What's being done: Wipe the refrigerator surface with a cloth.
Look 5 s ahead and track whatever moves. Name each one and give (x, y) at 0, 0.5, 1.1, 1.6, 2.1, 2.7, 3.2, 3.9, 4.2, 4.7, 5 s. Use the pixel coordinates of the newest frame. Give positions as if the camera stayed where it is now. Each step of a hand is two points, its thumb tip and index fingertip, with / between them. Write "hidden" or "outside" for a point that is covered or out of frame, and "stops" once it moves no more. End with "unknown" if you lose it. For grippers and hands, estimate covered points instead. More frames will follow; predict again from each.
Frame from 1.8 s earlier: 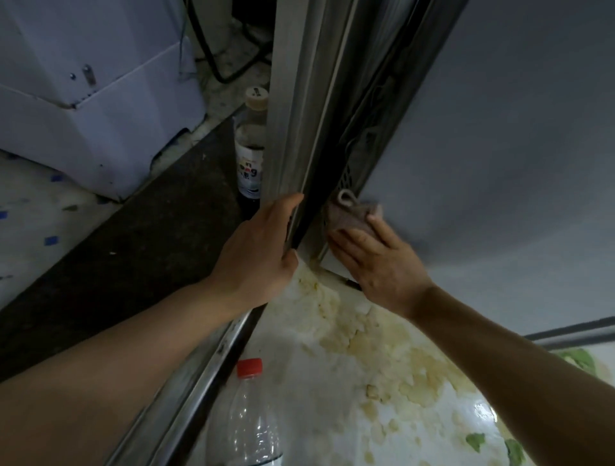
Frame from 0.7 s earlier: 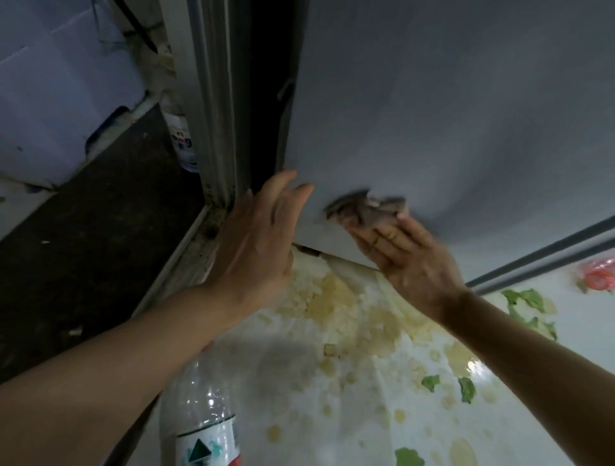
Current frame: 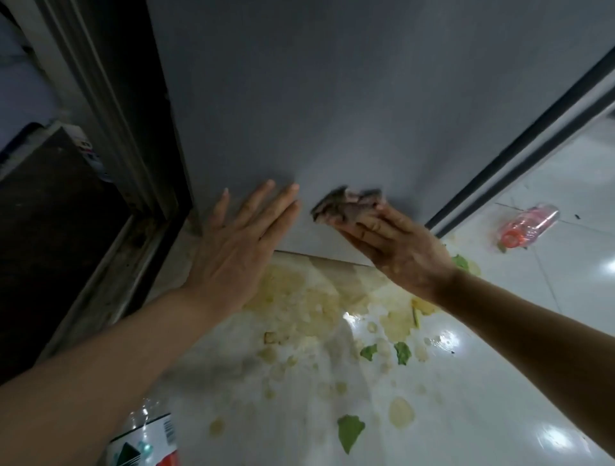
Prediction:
brown cloth: (348, 207) (353, 240) (388, 250) (386, 254) (255, 238) (219, 234) (308, 251) (392, 259) (430, 296) (382, 267) (398, 258)
left hand: (244, 254)/(291, 201) (266, 249)/(309, 200) (295, 239)/(337, 205) (250, 259)/(290, 220) (165, 266)/(183, 208) (159, 256)/(174, 194) (229, 250)/(280, 215) (322, 238)/(348, 210) (371, 237)/(379, 219) (384, 224)/(416, 203) (395, 224)/(427, 201)
right hand: (392, 242)/(340, 226) (395, 267)/(357, 258) (403, 283)/(382, 263) (396, 285)/(380, 267) (264, 271)/(255, 266) (237, 264)/(210, 244) (322, 275)/(292, 256) (391, 283)/(384, 271) (443, 298)/(432, 289) (384, 275)/(408, 263) (407, 264)/(419, 254)

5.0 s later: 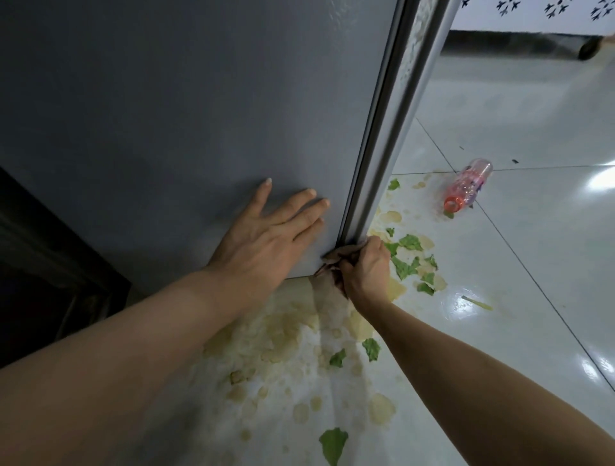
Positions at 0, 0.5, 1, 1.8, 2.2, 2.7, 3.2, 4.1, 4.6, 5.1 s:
brown cloth: (340, 260) (372, 165) outside hidden hidden hidden hidden hidden hidden outside
left hand: (293, 241)/(326, 208) (275, 94)/(347, 9) outside unknown
right hand: (350, 264)/(358, 251) (382, 156)/(399, 138) outside unknown

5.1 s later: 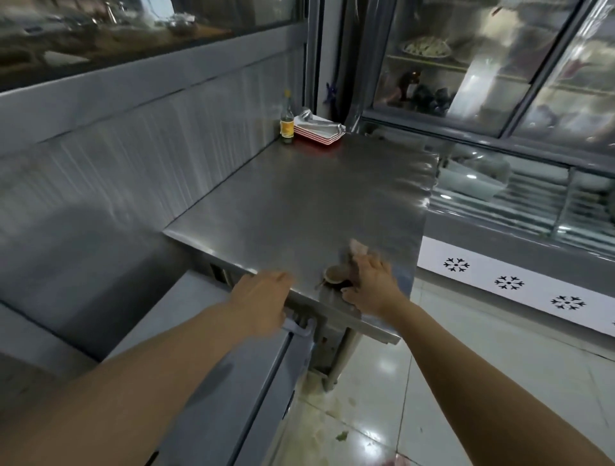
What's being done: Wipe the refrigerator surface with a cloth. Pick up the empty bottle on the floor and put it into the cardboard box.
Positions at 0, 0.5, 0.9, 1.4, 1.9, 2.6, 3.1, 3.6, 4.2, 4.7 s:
left hand: (286, 307)/(291, 282) (140, 393)/(170, 340) outside outside outside outside outside outside outside outside
right hand: (344, 290)/(354, 250) (254, 404)/(273, 347) outside outside outside outside outside outside outside outside

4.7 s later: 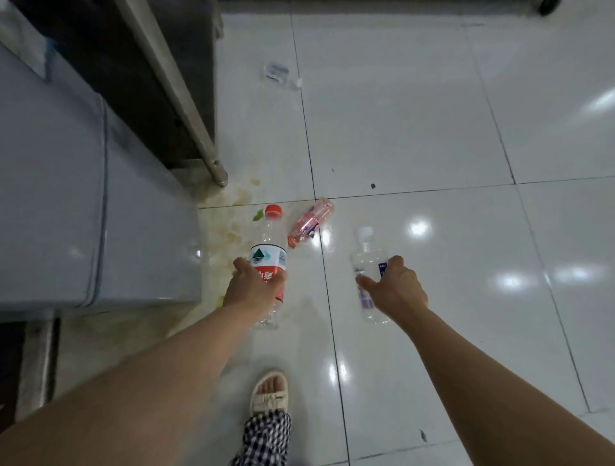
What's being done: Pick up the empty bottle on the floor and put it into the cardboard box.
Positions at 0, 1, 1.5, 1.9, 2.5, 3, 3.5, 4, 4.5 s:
bottle with red cap and red-white label: (268, 263) (322, 251) (314, 236) (314, 229) (315, 221) stops
small clear bottle with white cap and blue label: (372, 276) (354, 212) (347, 210) stops
left hand: (281, 268)/(247, 264) (330, 246)/(327, 261) (323, 227)/(315, 241) (320, 227)/(317, 236) (322, 160)/(309, 172) (362, 98)/(346, 106) (398, 36)/(381, 45) (316, 28)/(303, 37) (306, 75)/(294, 82)
right hand: (359, 273)/(388, 268) (349, 212)/(360, 203) (343, 211)/(354, 203) (341, 213)/(348, 199) (391, 158)/(381, 143) (442, 65)/(428, 47) outside outside (297, 55)/(283, 39)

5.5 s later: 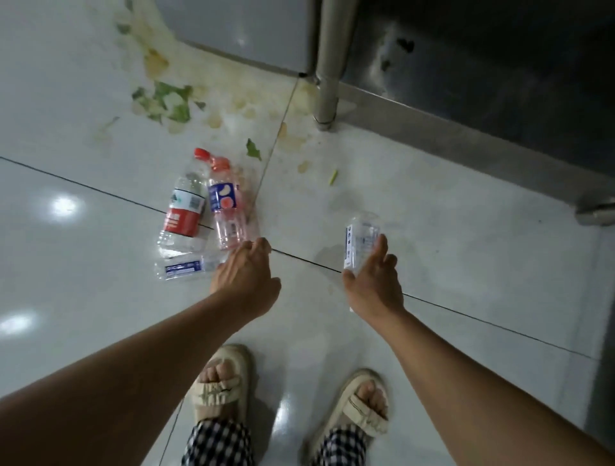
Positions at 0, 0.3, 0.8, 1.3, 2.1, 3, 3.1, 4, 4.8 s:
small clear bottle with white cap and blue label: (360, 252) (287, 231) (269, 219) (287, 219) hidden hidden hidden hidden hidden
left hand: (277, 275)/(269, 244) (181, 266)/(174, 235) (219, 235)/(200, 214) (248, 216)/(219, 208) unknown
right hand: (349, 268)/(384, 232) (275, 248)/(311, 207) (257, 236)/(287, 198) (278, 236)/(304, 201) unknown

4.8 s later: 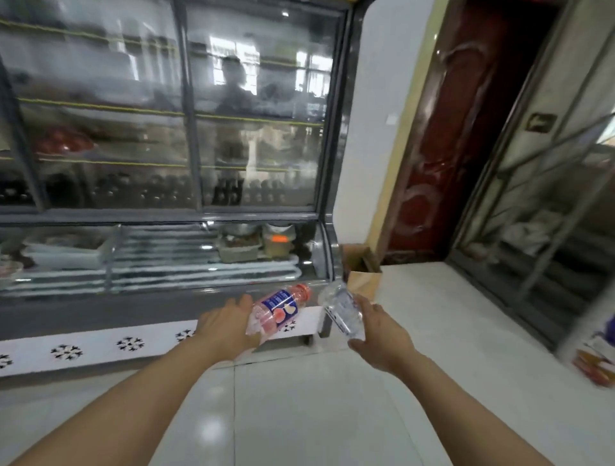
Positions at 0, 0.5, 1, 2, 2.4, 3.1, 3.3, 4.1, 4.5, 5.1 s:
pink bottle with blue label: (278, 309) (397, 273) (458, 245) (457, 202) (438, 194) (398, 201) (390, 204) (369, 238) (357, 264) (356, 269)
small clear bottle with white cap and blue label: (343, 310) (455, 292) (500, 261) (481, 206) (455, 193) (405, 196) (394, 200) (365, 234) (355, 260) (355, 266)
left hand: (265, 327)/(251, 301) (386, 288)/(379, 268) (445, 255)/(439, 241) (454, 209)/(444, 202) (437, 200)/(428, 195) (401, 204)/(391, 204) (393, 207)/(384, 208) (374, 240)/(369, 245) (361, 267)/(355, 271) (359, 272)/(352, 275)
right hand: (347, 335)/(354, 290) (456, 309)/(465, 276) (500, 274)/(509, 251) (484, 213)/(485, 199) (461, 198)/(456, 188) (411, 198)/(401, 192) (400, 201)/(390, 196) (371, 234)/(360, 234) (360, 259)/(351, 259) (362, 264)/(351, 265)

